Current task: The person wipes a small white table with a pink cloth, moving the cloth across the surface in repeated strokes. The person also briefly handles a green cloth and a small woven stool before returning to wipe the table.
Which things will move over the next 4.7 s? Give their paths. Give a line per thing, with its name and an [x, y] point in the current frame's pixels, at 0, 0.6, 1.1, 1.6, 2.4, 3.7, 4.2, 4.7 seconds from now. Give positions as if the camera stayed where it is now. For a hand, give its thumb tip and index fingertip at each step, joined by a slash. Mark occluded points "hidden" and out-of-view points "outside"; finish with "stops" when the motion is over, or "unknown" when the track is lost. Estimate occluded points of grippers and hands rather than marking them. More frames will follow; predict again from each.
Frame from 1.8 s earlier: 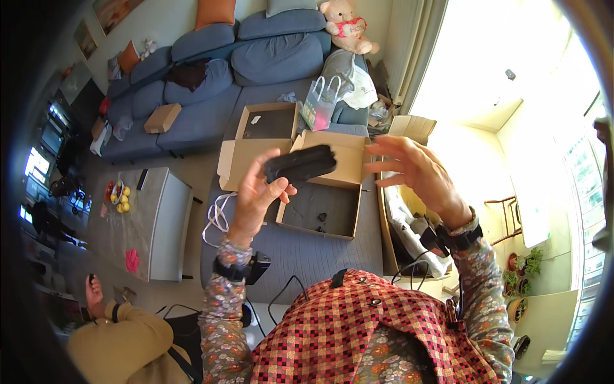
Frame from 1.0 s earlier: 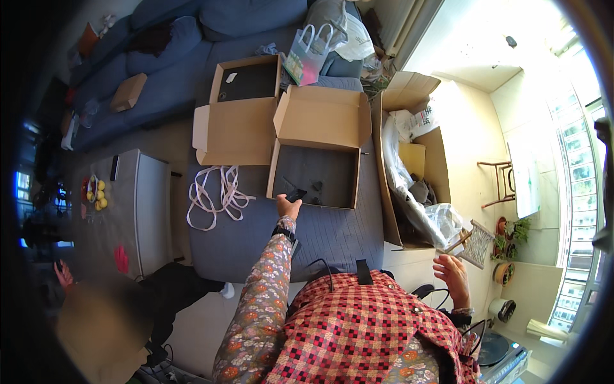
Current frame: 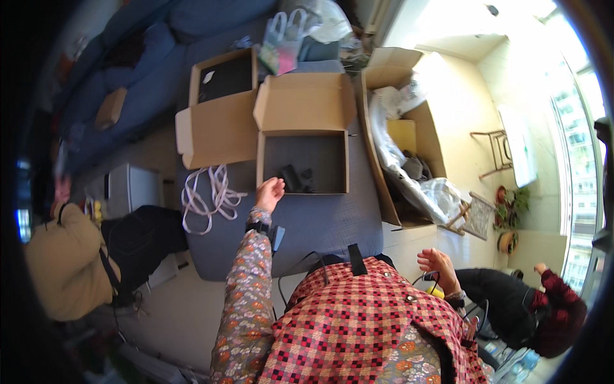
left hand: [273, 178]/[275, 178] [293, 214]/[294, 213] [344, 253]/[344, 255] [374, 260]/[372, 261] [376, 274]/[374, 276] [366, 253]/[359, 257] [406, 258]/[398, 262] [421, 232]/[415, 234]
right hand: [434, 249]/[424, 252] [463, 252]/[453, 251] [422, 313]/[417, 318] [432, 305]/[427, 309] [461, 241]/[457, 244] [473, 233]/[470, 236] [492, 229]/[490, 231] [488, 241]/[486, 243]

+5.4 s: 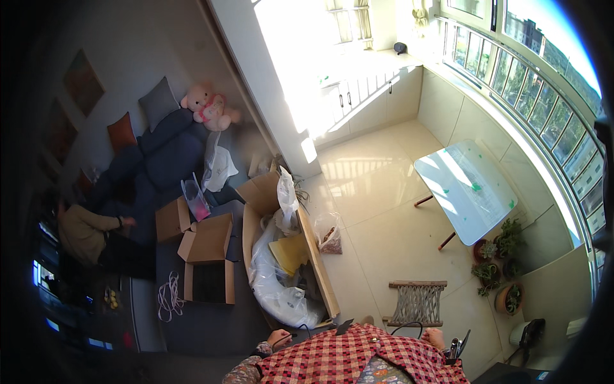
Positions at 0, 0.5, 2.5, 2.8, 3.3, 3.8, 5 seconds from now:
green cloth: hidden hidden [316, 82] [316, 82] [316, 82] [316, 82] [378, 73]
left hand: [292, 334]/[288, 336] [295, 326]/[292, 328] [314, 203]/[314, 206] [330, 165]/[329, 168] [326, 112]/[324, 113] [318, 92]/[310, 90] [375, 78]/[376, 75]
right hand: [427, 328]/[425, 331] [428, 335]/[427, 338] [427, 203]/[426, 208] [433, 184]/[433, 187] [423, 161]/[422, 164] [423, 151]/[422, 154] [370, 148]/[368, 151]

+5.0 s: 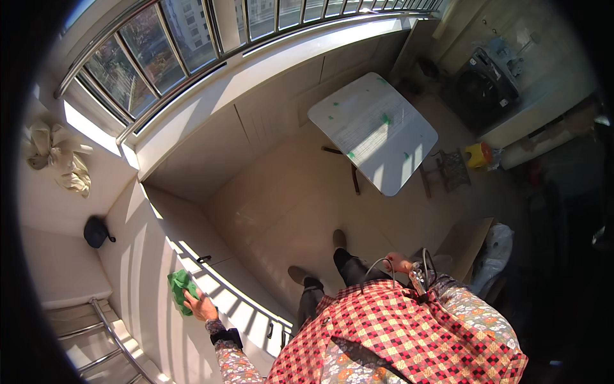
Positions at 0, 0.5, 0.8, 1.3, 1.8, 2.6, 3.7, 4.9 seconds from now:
left hand: [198, 295]/[184, 293] [271, 265]/[261, 256] [315, 237]/[308, 227] [307, 231]/[303, 224] [327, 221]/[323, 217] [412, 159]/[408, 159] [485, 157]/[483, 156] [523, 193]/[522, 192]
right hand: [380, 261]/[382, 263] [394, 274]/[391, 273] [409, 285]/[408, 286] [393, 296]/[389, 300] [419, 294]/[415, 298] [460, 267]/[448, 270] [484, 251]/[480, 249] [518, 247]/[515, 246]

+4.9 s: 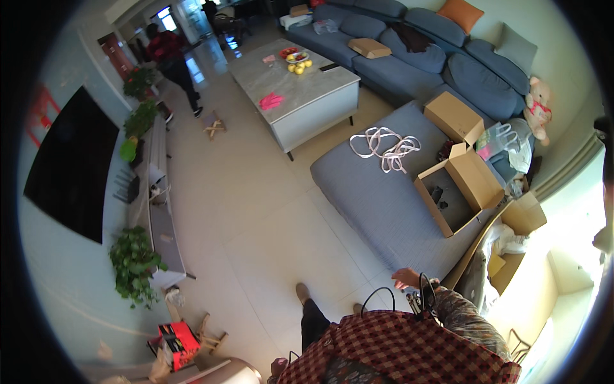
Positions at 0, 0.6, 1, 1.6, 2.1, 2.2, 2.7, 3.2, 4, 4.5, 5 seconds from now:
pink cloth: [272, 101] [272, 101] [272, 101] [272, 101] [279, 109] [281, 113] [263, 118] [295, 160] [400, 260] [434, 304] [461, 340]
left hand: [287, 358]/[288, 359] [231, 237]/[231, 238] [239, 191]/[240, 192] [260, 120]/[259, 113] [281, 124]/[284, 115] [279, 129]/[283, 120] [268, 124]/[273, 120] [300, 159]/[303, 159] [400, 250]/[401, 253] [440, 299]/[439, 302] [465, 334]/[461, 334]
right hand: [391, 276]/[392, 280] [363, 292]/[362, 298] [344, 213]/[341, 219] [295, 230]/[291, 236] [248, 221]/[245, 228] [243, 225]/[241, 232] [252, 236]/[250, 237] [267, 262]/[264, 262] [255, 292]/[252, 286] [302, 327]/[298, 322] outside

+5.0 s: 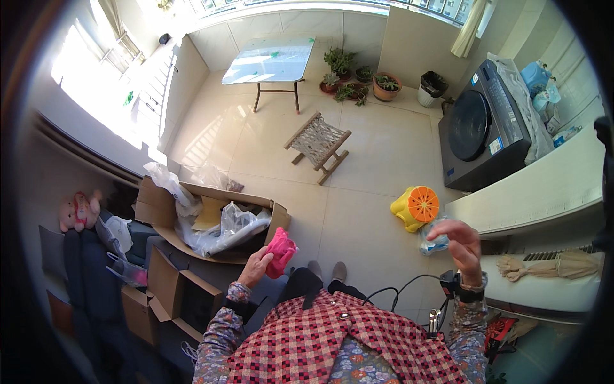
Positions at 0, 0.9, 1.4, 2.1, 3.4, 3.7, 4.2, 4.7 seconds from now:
pink cloth: [280, 252] [259, 180] [252, 148] [229, 105] [259, 68] [260, 67] [259, 72] [264, 72]
left hand: [272, 254]/[276, 250] [253, 175]/[255, 175] [244, 144]/[246, 147] [223, 106]/[224, 106] [245, 77]/[248, 79] [249, 80]/[251, 82] [261, 83]/[263, 85] [279, 106]/[280, 109]
right hand: [447, 242]/[438, 231] [367, 46]/[365, 63] [354, 4]/[358, 18] [285, 24]/[282, 34] [323, 90]/[320, 93] [302, 122]/[299, 124] [254, 152]/[252, 152] [254, 155]/[253, 162]

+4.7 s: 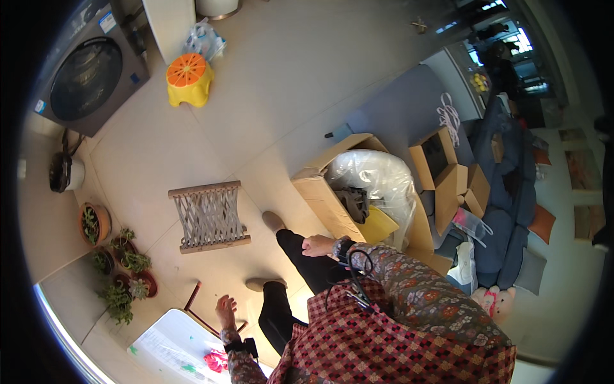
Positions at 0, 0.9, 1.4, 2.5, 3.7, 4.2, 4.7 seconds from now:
pink cloth: [217, 361] [217, 361] [217, 361] [217, 361] [226, 348] [216, 370] [184, 332]
woven folding stool: [208, 216] [216, 223] [285, 291] [261, 290] hidden hidden hidden
left hand: [227, 299]/[227, 296] [214, 243]/[210, 244] [285, 304]/[281, 301] [208, 356]/[198, 361] [223, 340]/[212, 349] [212, 369]/[206, 372] [183, 322]/[170, 325]
right hand: [303, 254]/[306, 249] [263, 216]/[263, 212] [251, 228]/[250, 225] [207, 204]/[207, 200] [206, 308]/[201, 304] [204, 322]/[199, 319] [172, 294]/[161, 292]

